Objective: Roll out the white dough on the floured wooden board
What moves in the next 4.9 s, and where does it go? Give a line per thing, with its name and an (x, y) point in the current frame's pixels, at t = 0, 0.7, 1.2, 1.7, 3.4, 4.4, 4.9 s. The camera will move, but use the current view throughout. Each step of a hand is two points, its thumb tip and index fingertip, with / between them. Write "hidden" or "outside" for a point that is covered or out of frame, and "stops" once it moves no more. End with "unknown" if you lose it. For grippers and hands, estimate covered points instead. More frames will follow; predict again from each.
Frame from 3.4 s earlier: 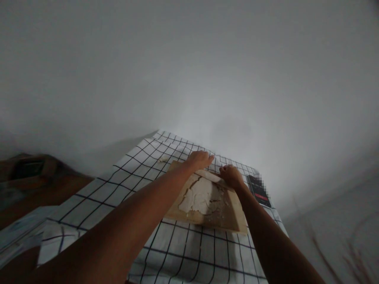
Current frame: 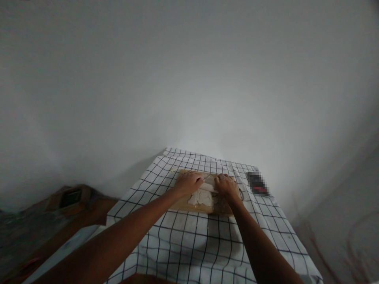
left hand: (202, 179)/(201, 182) (206, 167)/(205, 167) (200, 174)/(201, 170) (199, 177)/(201, 171) (204, 168)/(205, 165) (199, 174)/(201, 169) (208, 174)/(207, 169)
right hand: (218, 179)/(217, 181) (222, 170)/(222, 173) (223, 174)/(224, 175) unknown

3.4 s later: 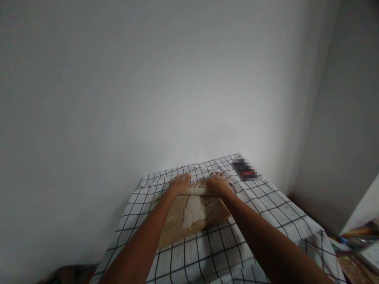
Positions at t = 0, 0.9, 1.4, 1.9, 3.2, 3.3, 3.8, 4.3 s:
wooden rolling pin: (197, 191) (197, 192) (198, 194) (199, 197) (198, 202) (199, 202) (200, 205) (197, 207)
left hand: (189, 179)/(190, 176) (186, 188)/(187, 182) (194, 184)/(193, 179) (192, 192)/(196, 186) (191, 196)/(195, 186) (191, 196)/(196, 186) (191, 197)/(196, 185) (190, 199)/(194, 189)
right hand: (211, 181)/(211, 177) (205, 180)/(205, 179) (209, 182)/(210, 181) (210, 192)/(209, 185) unknown

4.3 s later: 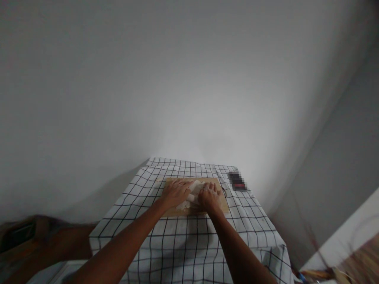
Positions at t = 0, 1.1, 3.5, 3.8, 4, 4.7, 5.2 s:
wooden rolling pin: (192, 198) (186, 204) (193, 189) (194, 190) (194, 192) (186, 206) (190, 195)
left hand: (188, 190)/(194, 183) (182, 200)/(190, 193) (193, 173)/(193, 174) (192, 177)/(192, 178) (192, 181)/(192, 180) (184, 192)/(189, 187) (187, 186)/(190, 183)
right hand: (203, 191)/(206, 185) (196, 200)/(199, 192) (204, 176)/(204, 174) (203, 177)/(204, 176) (203, 181)/(204, 178) (197, 197)/(199, 191) (200, 188)/(200, 187)

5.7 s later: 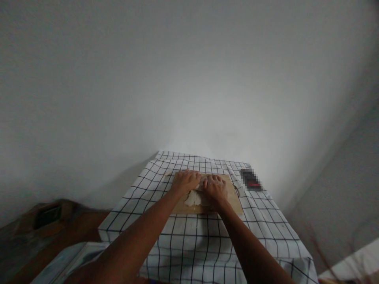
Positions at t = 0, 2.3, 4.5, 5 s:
wooden rolling pin: (200, 189) (205, 180) stops
right hand: (206, 180)/(207, 181) (212, 176)/(211, 176) (208, 166)/(212, 172) (211, 171)/(211, 174)

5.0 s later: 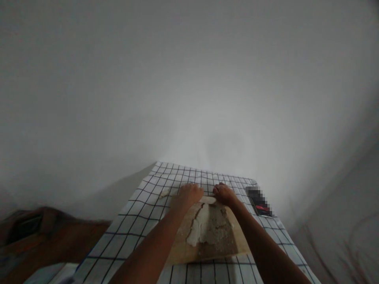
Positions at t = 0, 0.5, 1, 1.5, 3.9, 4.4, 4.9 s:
wooden rolling pin: (207, 200) (207, 204) (206, 210) (207, 202) (207, 236) (205, 214) (201, 205)
left hand: (199, 190)/(198, 190) (199, 199)/(199, 198) (200, 204)/(200, 199) (199, 195)/(199, 194) (191, 233)/(201, 218) unknown

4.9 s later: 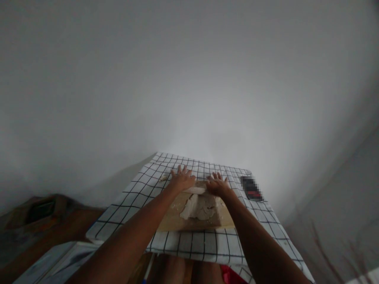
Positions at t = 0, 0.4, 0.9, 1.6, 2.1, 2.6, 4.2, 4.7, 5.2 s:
wooden rolling pin: (197, 190) (198, 192) (198, 200) (194, 217) (194, 216) (196, 207) (201, 188) (201, 188) (200, 193)
left hand: (194, 178)/(192, 172) (192, 181)/(191, 173) (191, 193)/(192, 186) (186, 208)/(190, 200) (187, 205)/(191, 197) (190, 197)/(192, 188) (199, 167)/(196, 171) (200, 169)/(197, 172) (196, 183)/(197, 179)
right hand: (207, 183)/(206, 179) (210, 183)/(210, 180) (209, 197)/(208, 190) (208, 210)/(209, 203) (209, 207)/(209, 204) (210, 201)/(210, 200) (214, 171)/(214, 174) (213, 177)/(212, 177) unknown

